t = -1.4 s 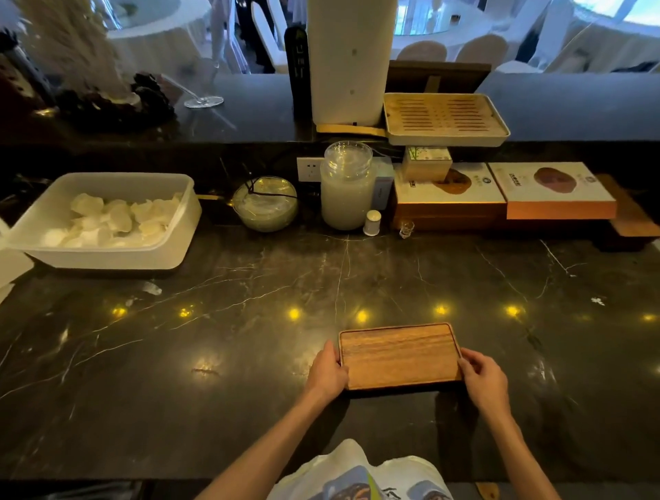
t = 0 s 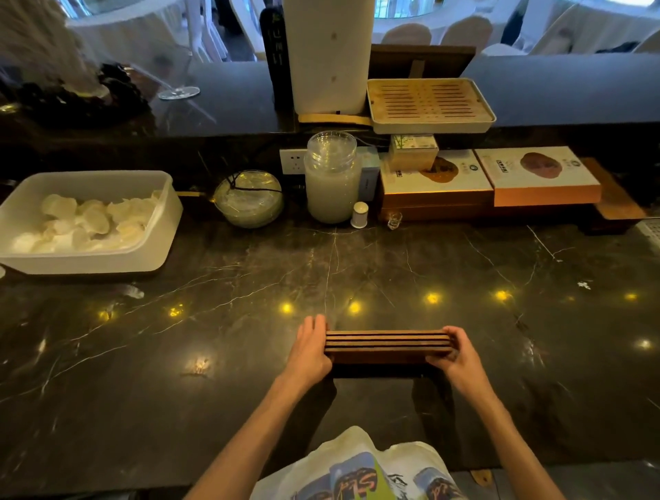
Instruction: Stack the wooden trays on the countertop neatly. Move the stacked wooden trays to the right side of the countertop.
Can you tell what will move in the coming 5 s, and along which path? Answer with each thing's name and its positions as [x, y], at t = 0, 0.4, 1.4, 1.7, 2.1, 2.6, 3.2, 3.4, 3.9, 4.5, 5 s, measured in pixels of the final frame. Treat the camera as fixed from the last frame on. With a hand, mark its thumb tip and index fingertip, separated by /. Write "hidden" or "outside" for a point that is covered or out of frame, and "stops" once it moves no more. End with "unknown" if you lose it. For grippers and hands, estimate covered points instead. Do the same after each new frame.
stack of rectangular wooden trays: [389, 345] [380, 340] [383, 345] [383, 346] [381, 347] [377, 348] [396, 349] [392, 346] [370, 355] [383, 441] outside
left hand: [327, 354]/[331, 331] [357, 354]/[355, 324] [351, 353]/[351, 331] [352, 354]/[352, 330] [357, 357]/[350, 327] [356, 357]/[350, 332] [352, 357]/[349, 331] [347, 351]/[349, 326] [358, 357]/[346, 349] [382, 456]/[354, 416] outside
right hand: [430, 363]/[437, 334] [397, 354]/[406, 323] [407, 359]/[410, 330] [410, 361]/[410, 331] [407, 361]/[411, 332] [386, 359]/[395, 332] [364, 361]/[369, 331] [357, 355]/[363, 327] [365, 338]/[374, 324] [396, 360]/[407, 343] outside

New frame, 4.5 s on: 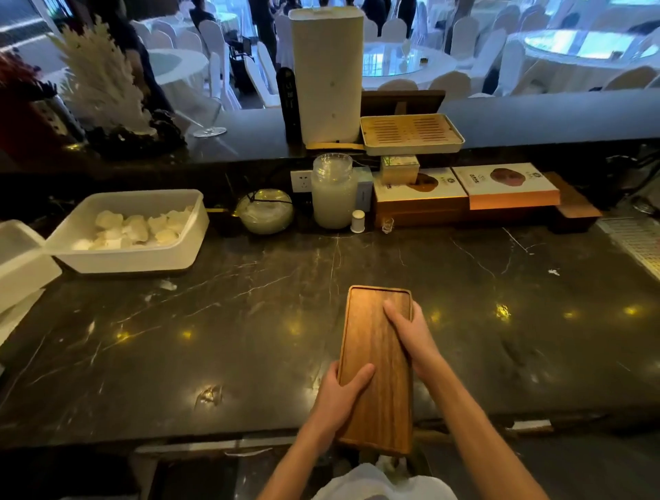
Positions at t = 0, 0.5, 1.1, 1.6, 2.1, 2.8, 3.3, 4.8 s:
stack of rectangular wooden trays: [377, 368] [426, 485] outside outside outside [635, 180] [581, 178] [585, 175]
left hand: [375, 367]/[354, 356] [423, 480]/[389, 458] outside/[585, 445] outside outside [632, 195]/[627, 200] [585, 203]/[579, 211] [586, 196]/[564, 193]
right hand: [384, 301]/[395, 299] [433, 487]/[439, 456] outside/[655, 470] outside outside [629, 191]/[618, 200] [579, 184]/[578, 187] [605, 209]/[603, 186]

